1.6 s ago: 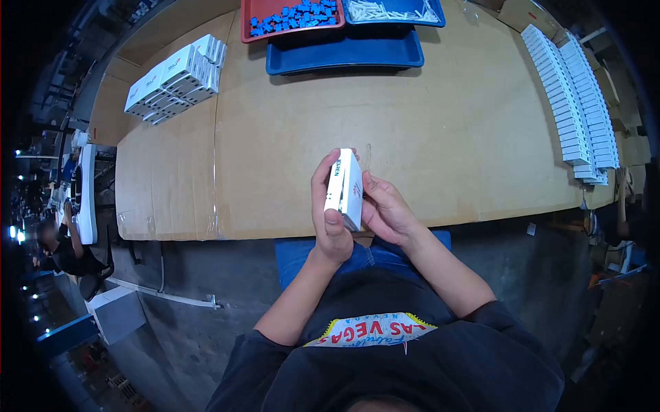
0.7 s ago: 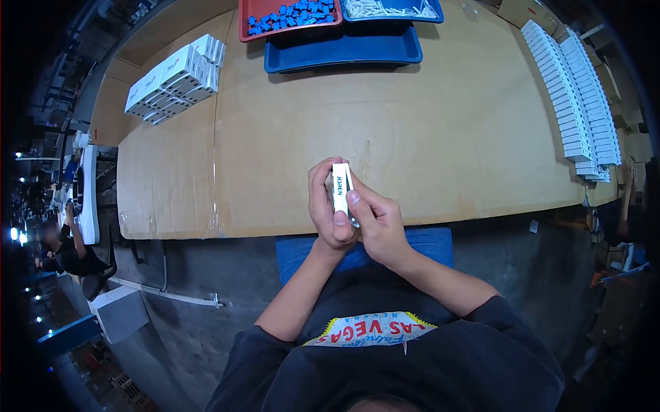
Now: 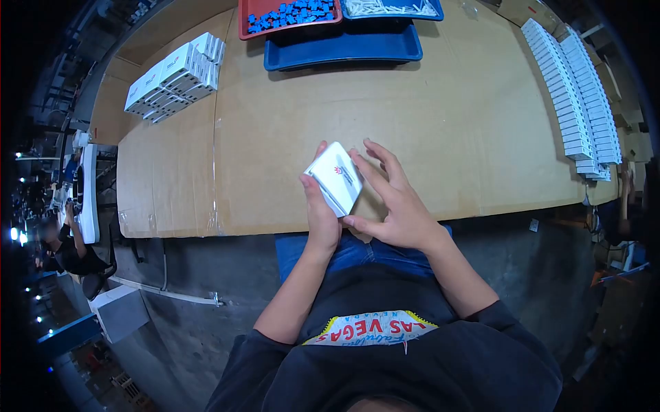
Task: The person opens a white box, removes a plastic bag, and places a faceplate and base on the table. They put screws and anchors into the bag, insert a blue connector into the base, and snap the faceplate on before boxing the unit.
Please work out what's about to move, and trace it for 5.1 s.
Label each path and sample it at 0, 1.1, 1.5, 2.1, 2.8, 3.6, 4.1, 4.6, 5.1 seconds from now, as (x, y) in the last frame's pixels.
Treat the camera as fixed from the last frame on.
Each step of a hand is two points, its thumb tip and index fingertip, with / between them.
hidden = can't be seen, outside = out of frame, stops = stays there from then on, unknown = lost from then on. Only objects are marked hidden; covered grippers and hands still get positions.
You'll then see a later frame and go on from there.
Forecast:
white socket base: (328, 187) (346, 171) (327, 170) (329, 179) (356, 176) (332, 181) (325, 187) (346, 191) (351, 187)
white square faceplate: (338, 176) (358, 179) (342, 173) (340, 176) (346, 178) (339, 181) (339, 191) (357, 194) (342, 193)
left hand: (299, 173)/(327, 146) (346, 173)/(344, 153) (327, 169)/(339, 157) (327, 174)/(347, 178) (366, 198)/(331, 142) (324, 187)/(326, 147) (317, 198)/(318, 147) (348, 219)/(337, 149) (359, 201)/(340, 156)
right hand: (350, 217)/(352, 160) (372, 176)/(359, 145) (355, 196)/(349, 165) (354, 197)/(350, 171) (358, 188)/(356, 161) (349, 203)/(347, 170) (366, 174)/(346, 167) (365, 176)/(342, 180) (355, 189)/(349, 171)

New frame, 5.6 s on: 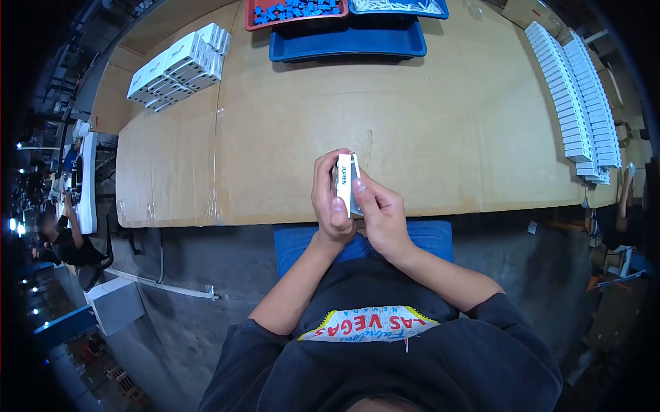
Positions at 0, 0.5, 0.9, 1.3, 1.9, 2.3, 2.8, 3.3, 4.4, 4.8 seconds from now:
white socket base: (343, 182) (346, 192) (356, 202) (361, 203) (321, 157) (309, 166) (308, 136) stops
white square faceplate: (356, 183) (359, 185) (369, 202) (378, 207) (389, 151) (398, 180) (380, 128) (385, 123) stops
small clear plastic bag: hidden hidden hidden hidden hidden hidden hidden hidden (343, 134) (351, 146)
left hand: (339, 196)/(338, 149) (321, 164)/(363, 157) (336, 170)/(379, 172) (344, 173)/(384, 179) (306, 159)/(306, 139) (327, 211)/(321, 185) (336, 178)/(320, 153) (342, 180)/(319, 152) (319, 126)/(328, 126) (331, 135)/(336, 132)
right hand: (355, 185)/(348, 163) (355, 221)/(354, 164) (357, 230)/(354, 176) (365, 236)/(367, 179) (400, 159)/(398, 150) (392, 213)/(392, 196) (371, 123)/(375, 118) (312, 39)/(337, 31) (376, 122)/(364, 124) (362, 123)/(356, 126)

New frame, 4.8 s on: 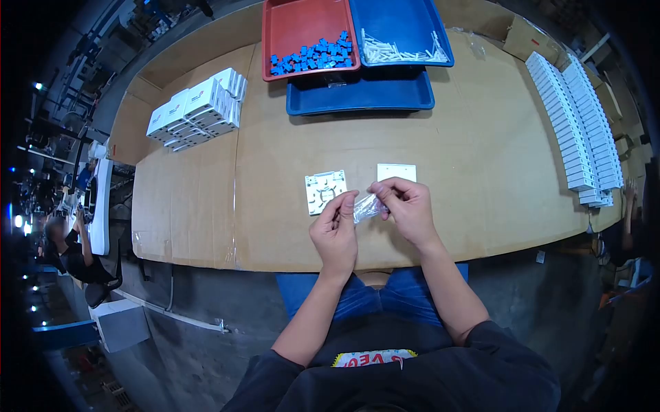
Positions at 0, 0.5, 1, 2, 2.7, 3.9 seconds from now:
small clear plastic bag: (366, 207) (373, 188) (366, 195) (363, 190) (356, 211) (366, 224)
left hand: (348, 198)/(352, 194) (324, 196)/(335, 192) (359, 202)/(362, 200) (359, 208)/(356, 208) (345, 200)/(349, 197) (381, 229)/(375, 204)
right hand: (376, 186)/(370, 188) (390, 177)/(379, 193) (387, 178)/(383, 185) (374, 196)/(372, 191) (367, 208)/(365, 202) (388, 201)/(361, 211)

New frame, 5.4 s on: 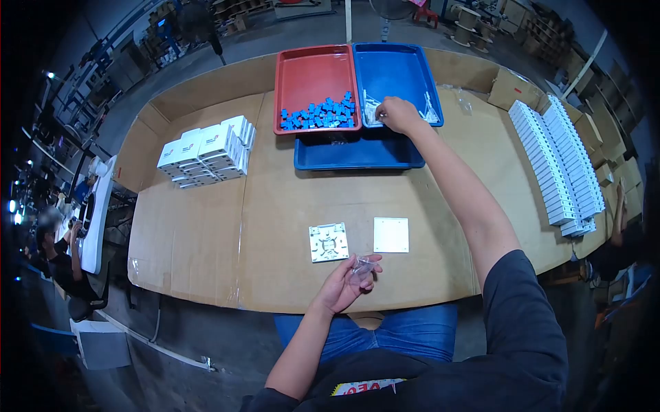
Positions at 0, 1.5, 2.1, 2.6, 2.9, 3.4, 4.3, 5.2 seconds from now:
small metal screw: hidden (380, 98) (408, 147) (367, 252) (358, 258) hidden hidden hidden
right hand: (384, 118)/(380, 117) (380, 98)/(380, 98) (413, 146)/(412, 139) (374, 254)/(370, 247) (369, 260)/(365, 259) (354, 261)/(360, 270) (376, 199)/(371, 201) (398, 100)/(399, 97)

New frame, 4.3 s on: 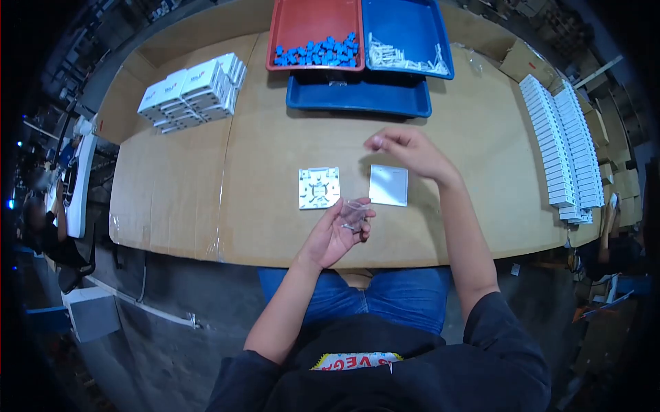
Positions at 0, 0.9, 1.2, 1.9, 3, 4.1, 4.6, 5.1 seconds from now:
white wall anchor: hidden (408, 49) (430, 43) (359, 206) hidden (352, 227) stops
right hand: (377, 142)/(371, 145) (408, 45)/(409, 43) (439, 44)/(435, 38) (369, 207)/(365, 203) (350, 211)/(348, 212) (353, 210)/(350, 215) (413, 82)/(405, 84) (428, 61)/(422, 58)

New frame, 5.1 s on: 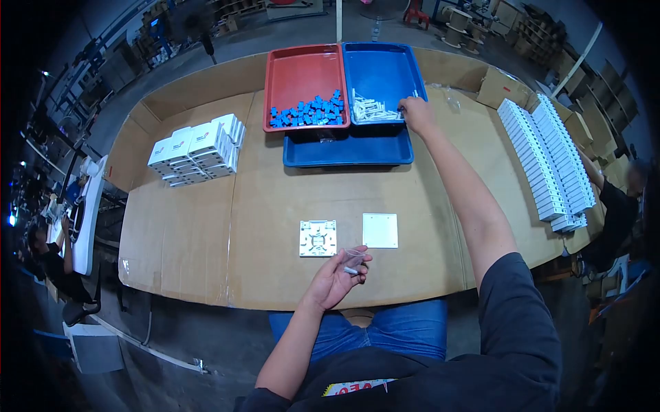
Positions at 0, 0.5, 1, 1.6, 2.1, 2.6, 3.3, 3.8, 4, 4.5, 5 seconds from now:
small clear plastic bag: (354, 262) (352, 261) (353, 261) (352, 264) (352, 262) (350, 265) (352, 260) (353, 260) (353, 260) (353, 260) (378, 278)
small metal screw: hidden (400, 96) (380, 169) (350, 254) hidden hidden hidden hidden hidden hidden hidden
white wall anchor: hidden hidden hidden hidden hidden hidden hidden hidden hidden (398, 103) (408, 158)
left hand: (341, 249)/(364, 249) (337, 249)/(364, 248) (338, 250)/(363, 250) (341, 251)/(361, 252) (339, 249)/(360, 249) (339, 251)/(359, 248) (337, 248)/(363, 247) (339, 249)/(364, 248) (338, 248)/(363, 246) (339, 249)/(363, 247) (377, 269)/(387, 262)
right hand: (407, 109)/(401, 106) (398, 94)/(397, 91) (383, 166)/(381, 159) (361, 256)/(357, 252) (354, 251)/(348, 251) (345, 257)/(346, 260) (365, 212)/(361, 216) (400, 110)/(395, 108) (395, 111)/(389, 107) (399, 102)/(399, 98) (413, 157)/(411, 154)

